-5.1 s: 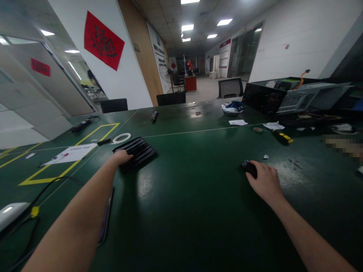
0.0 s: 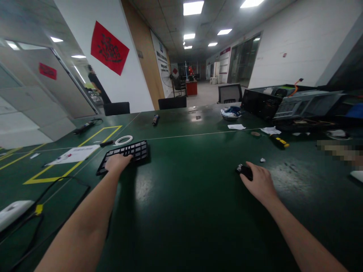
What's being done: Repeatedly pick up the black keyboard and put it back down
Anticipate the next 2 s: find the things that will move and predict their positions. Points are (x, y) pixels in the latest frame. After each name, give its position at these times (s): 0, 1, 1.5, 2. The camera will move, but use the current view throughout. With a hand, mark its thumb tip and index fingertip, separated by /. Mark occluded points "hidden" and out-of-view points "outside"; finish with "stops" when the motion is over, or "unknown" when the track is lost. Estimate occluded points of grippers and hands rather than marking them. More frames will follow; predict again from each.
black keyboard-like grid tray: (124, 157) (127, 158) (127, 158) (132, 158)
left hand: (133, 156)/(123, 159) (134, 181)/(140, 180) (113, 157)/(117, 152) (135, 158)/(129, 159)

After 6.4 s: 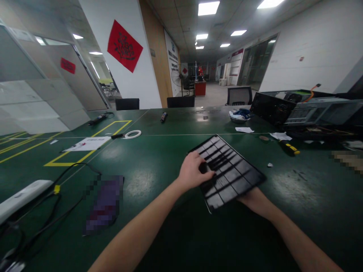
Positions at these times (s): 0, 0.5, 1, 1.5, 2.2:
black keyboard-like grid tray: (226, 172) (133, 149) stops
small black mouse-sized device: hidden (230, 188) (231, 188) (246, 175) (246, 178)
left hand: (212, 171)/(205, 164) (140, 148)/(128, 151) (139, 164)/(145, 162) (143, 175)/(146, 173) (132, 144)/(132, 145)
right hand: (232, 194)/(228, 177) (232, 195)/(227, 175) (233, 195)/(227, 175) (243, 180)/(245, 166) (244, 175)/(250, 165)

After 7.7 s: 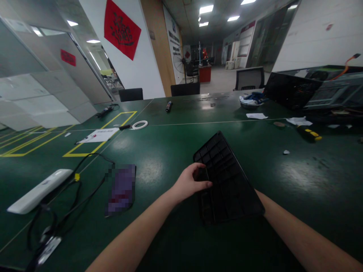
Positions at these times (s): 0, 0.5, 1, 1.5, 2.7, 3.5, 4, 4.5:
black keyboard-like grid tray: (226, 182) (211, 160) (140, 137) stops
small black mouse-sized device: hidden hidden (214, 179) (214, 179) (283, 164) stops
left hand: (210, 182)/(206, 169) (198, 161)/(191, 155) (146, 138)/(136, 141) unknown

